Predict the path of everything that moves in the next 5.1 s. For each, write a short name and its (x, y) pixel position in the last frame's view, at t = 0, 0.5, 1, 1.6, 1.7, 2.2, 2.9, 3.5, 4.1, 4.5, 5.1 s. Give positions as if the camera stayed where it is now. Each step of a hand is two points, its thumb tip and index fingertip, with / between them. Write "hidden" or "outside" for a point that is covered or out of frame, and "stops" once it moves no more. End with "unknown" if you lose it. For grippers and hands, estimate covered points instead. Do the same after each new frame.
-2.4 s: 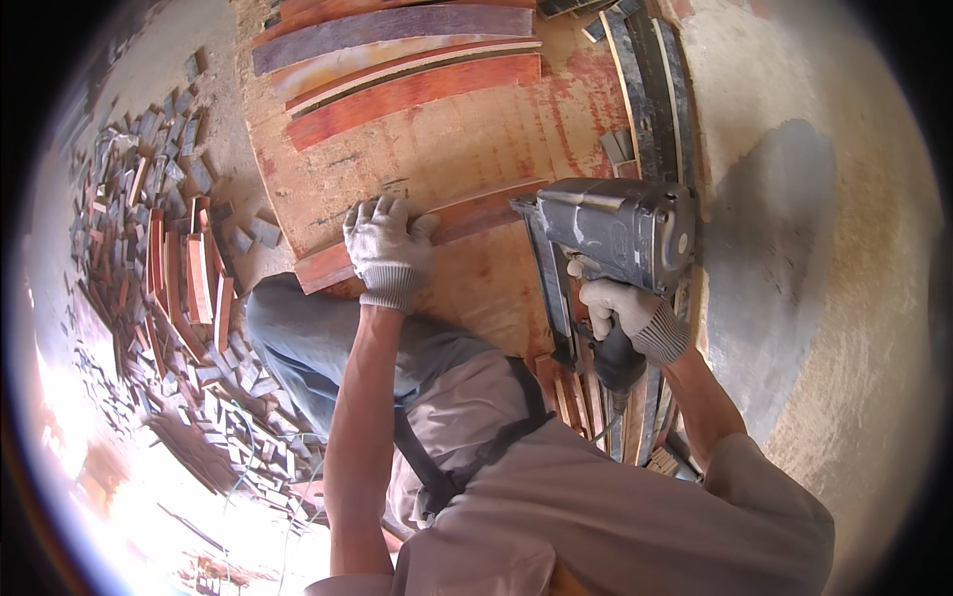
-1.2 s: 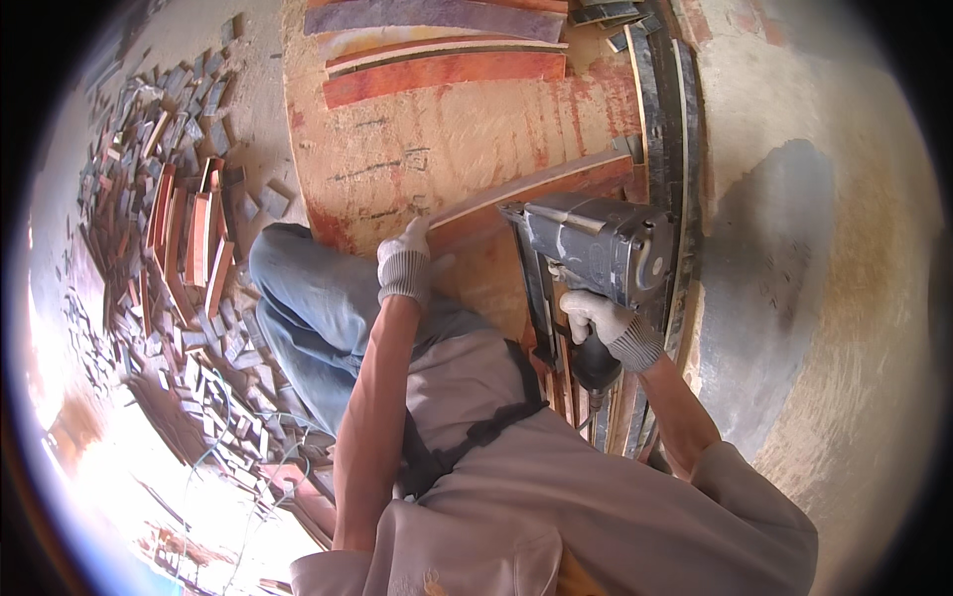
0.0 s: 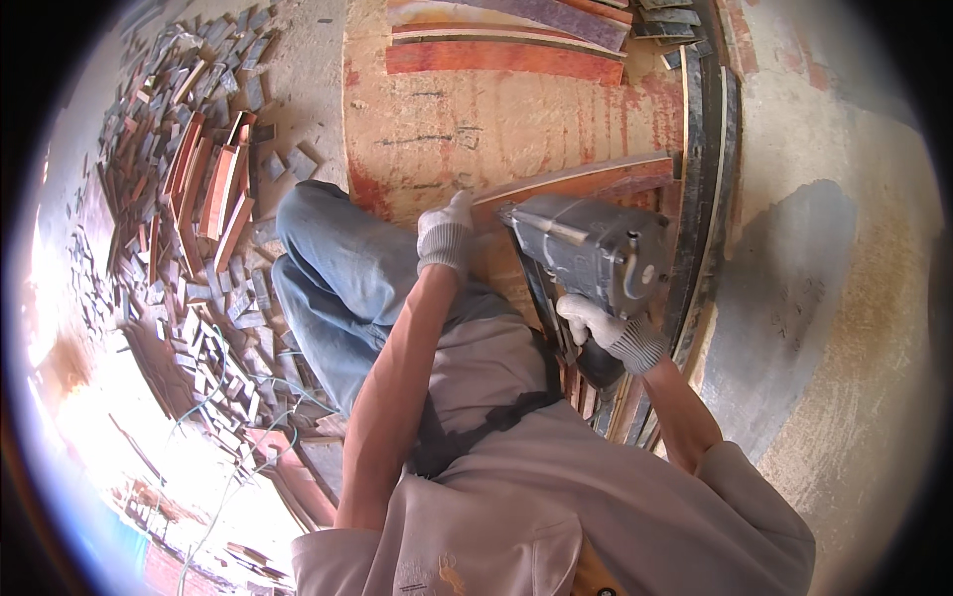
dark gray nail gun: (581, 265) (545, 280) (505, 275) stops
brown layered wooden slat: (566, 182) (437, 173) hidden hidden hidden hidden hidden hidden hidden hidden hidden
purple wooden slat: (529, 9) (529, 9) (529, 9) (598, 71) (607, 101) (469, 161) (454, 164) (519, 149) hidden hidden hidden
red-orange wooden slat: (506, 58) (506, 58) (506, 58) (483, 90) (458, 110) (485, 106) (485, 97) (526, 171) (508, 161) (484, 175) (489, 176)
left hand: (472, 213)/(465, 207) (323, 215)/(313, 178) (316, 143)/(291, 111) (384, 133)/(384, 115) (370, 153)/(370, 135) (360, 146)/(353, 130) (352, 190)/(332, 160) (383, 154)/(370, 150) (375, 161)/(375, 160) (360, 181)/(352, 173) (355, 186)/(344, 178)
right hand: (560, 301)/(565, 322) (531, 330)/(559, 274) (603, 75)/(611, 47) (698, 130)/(690, 121) (714, 152)/(701, 138) (561, 162)/(553, 144) (599, 107)/(598, 101) (645, 172)/(638, 167) (623, 150)/(616, 156) (599, 169)/(596, 168) (592, 175)/(594, 167)

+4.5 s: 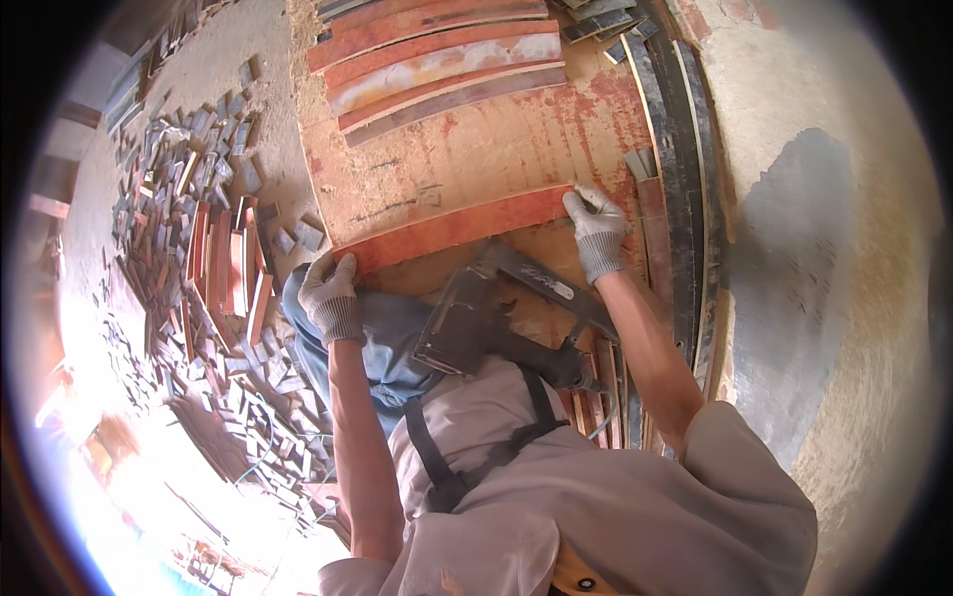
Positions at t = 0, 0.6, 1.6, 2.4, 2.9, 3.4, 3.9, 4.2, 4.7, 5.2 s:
dark gray nail gun: (491, 313) (491, 313) (491, 313) (492, 320) (648, 279) (644, 231) (618, 227) (623, 223) (597, 238) (602, 263)
red-orange wooden slat: (456, 226) (459, 228) (462, 223) (481, 220) (481, 218) (482, 220) (478, 217) (480, 217) (470, 219) (480, 205)
left hand: (348, 255)/(341, 249) (345, 262)/(334, 255) (476, 241)/(461, 203) (474, 207)/(461, 211) (472, 205)/(458, 211) (472, 208)/(459, 212) (475, 206)/(462, 209) (477, 205)/(462, 209) (457, 200)/(446, 195) (378, 239)/(382, 266)
right hand: (570, 189)/(568, 188) (564, 198)/(567, 187) (568, 189)/(566, 190) (504, 373)/(535, 309) (621, 335)/(617, 335) (635, 274)/(639, 286) (613, 278)/(621, 291) (613, 276)/(607, 271) (590, 287)/(576, 273) (595, 301)/(598, 326)

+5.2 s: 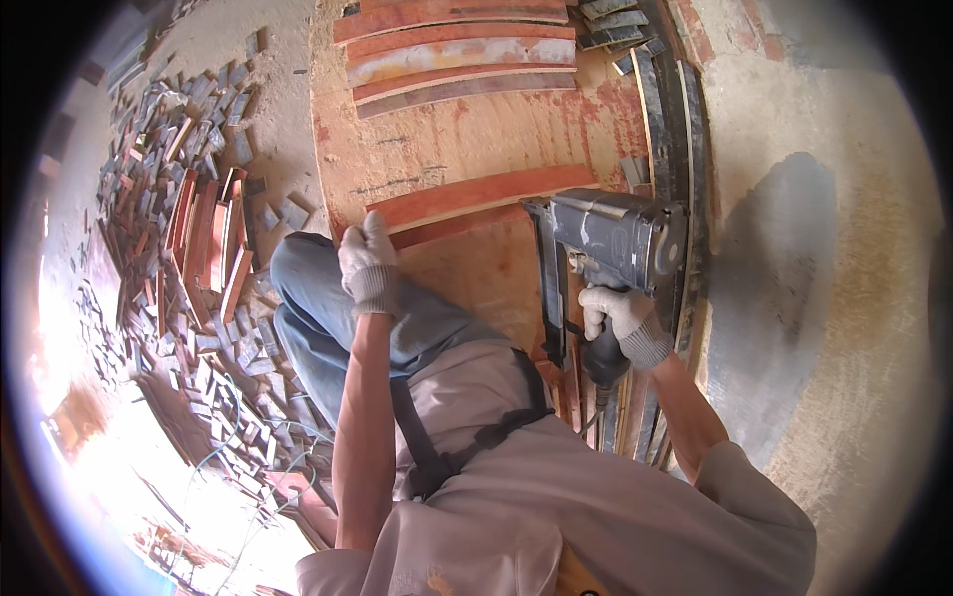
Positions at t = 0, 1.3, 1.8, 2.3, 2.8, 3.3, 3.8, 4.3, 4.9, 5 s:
dark gray nail gun: (599, 253) (551, 277) (540, 277) (483, 296) stops
purple wooden slat: (462, 225) (532, 209) (539, 204) hidden hidden hidden hidden hidden hidden hidden
red-orange wooden slat: (479, 192) (531, 187) (536, 183) (250, 219) (210, 242) stops
white-mottled orange slat: (462, 55) (462, 55) (462, 55) (462, 55) (458, 61) (442, 127) (457, 192) (503, 237) (465, 208) (465, 206)
red wooden slat: (463, 74) (463, 74) (463, 74) (463, 74) (456, 82) (439, 140) (454, 179) (457, 195) hidden hidden
left hand: (375, 215)/(374, 243) (459, 265)/(435, 237) (452, 261)/(434, 236) (186, 300)/(166, 296) (308, 174)/(293, 162) (339, 135)/(317, 115) (351, 216)/(332, 199) (350, 228)/(343, 214) (337, 217)/(333, 220) (337, 220)/(335, 223)
right hand: (588, 290)/(589, 314) (538, 316)/(544, 336) (528, 318)/(537, 338) (488, 330)/(505, 289) (549, 61)/(576, 56) (535, 145)/(539, 132) (572, 186)/(572, 172) (628, 221)/(617, 219) (579, 183)/(575, 178) (576, 181)/(573, 177)

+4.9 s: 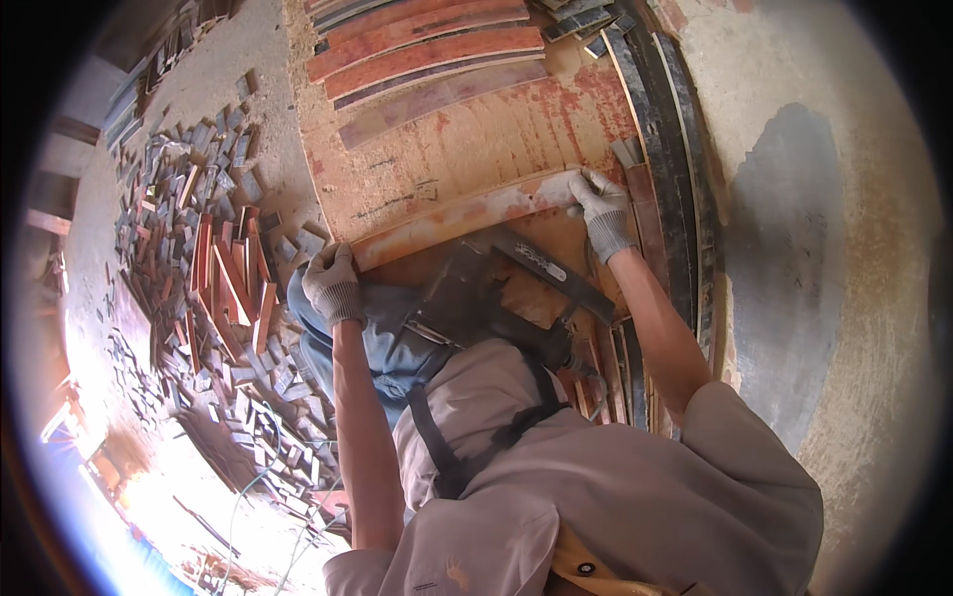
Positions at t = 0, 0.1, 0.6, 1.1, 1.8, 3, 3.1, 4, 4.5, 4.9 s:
dark gray nail gun: (485, 301) (485, 301) (485, 301) (485, 301) (485, 301) (485, 301) (485, 301) (490, 292) (635, 252) (632, 213)
left hand: (344, 242)/(341, 246) (343, 245)/(343, 248) (356, 253)/(348, 249) (356, 258)/(342, 252) (353, 264)/(340, 258) (353, 253)/(337, 240) (398, 227)/(387, 209) (457, 212)/(455, 208) stops
right hand: (572, 174)/(568, 170) (568, 172)/(566, 169) (556, 164)/(556, 156) (557, 178)/(557, 169) (556, 181)/(557, 179) (556, 186)/(559, 182) (556, 186)/(559, 181) (486, 344)/(516, 271) (608, 302)/(610, 305) (620, 249)/(633, 271)

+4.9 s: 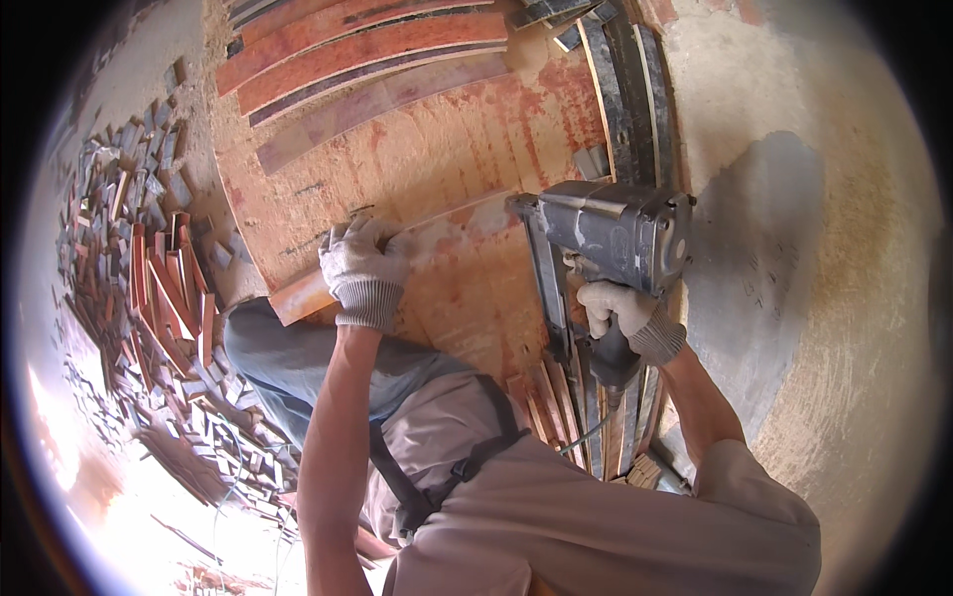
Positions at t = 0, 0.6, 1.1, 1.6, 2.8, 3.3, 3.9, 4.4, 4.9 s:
dark gray nail gun: (599, 253) (577, 254) (540, 260) (539, 257) (532, 290) (513, 297) (499, 317) (447, 311) (447, 311)
white-mottled orange slat: (420, 240) (413, 238) (420, 234) (410, 224) (471, 179) (475, 171) (385, 198) (168, 303) (168, 303)
red-orange wooden slat: (369, 49) (369, 49) (369, 49) (369, 49) (369, 49) (369, 49) (369, 49) (369, 49) (373, 79)
left hand: (399, 237)/(394, 234) (398, 234)/(395, 231) (401, 235)/(396, 232) (291, 274)/(269, 304) (404, 284)/(381, 257) (383, 267)/(388, 261) (274, 303)/(267, 283) (206, 329)/(197, 326) (265, 281)/(243, 277)
right hand: (582, 290)/(594, 314) (564, 299)/(581, 320) (529, 305)/(534, 328) (521, 303)/(531, 325) (516, 333)/(521, 346) (502, 345)/(509, 352) (481, 366)/(498, 314) (478, 90)/(506, 60) (485, 111)/(504, 83)

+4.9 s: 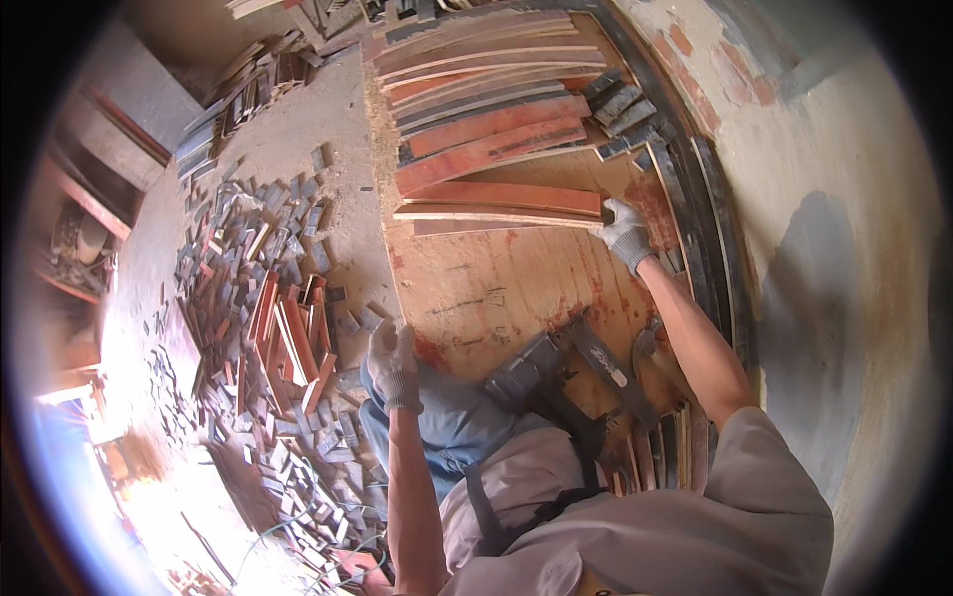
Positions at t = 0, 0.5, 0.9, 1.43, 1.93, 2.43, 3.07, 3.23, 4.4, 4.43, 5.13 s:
red-orange wooden slat: (503, 195) (497, 188) (473, 228) (515, 303) (497, 304) (514, 298) hidden hidden (511, 307) stops
red slat with whitish streaks: (499, 216) (483, 214) (523, 220) (598, 268) (528, 321) (522, 312) (515, 312) (516, 315) (519, 322) stops
left hand: (408, 331)/(388, 326) (428, 297)/(392, 276) (405, 234)/(371, 205) (430, 321)/(423, 309) (410, 312)/(401, 307) (410, 314)/(407, 312) (417, 328)/(413, 324) (423, 333)/(416, 330) (425, 343)/(420, 342) (423, 342)/(418, 341) (415, 339)/(408, 339)
right hand: (588, 225)/(601, 202) (582, 206)/(588, 190) (623, 243)/(631, 230) (711, 281)/(701, 270) (629, 285)/(626, 282) (622, 277)/(620, 272) (609, 274)/(604, 276) (613, 277)/(607, 279) (614, 296)/(612, 297) (613, 296)/(611, 294) (606, 289)/(607, 295)

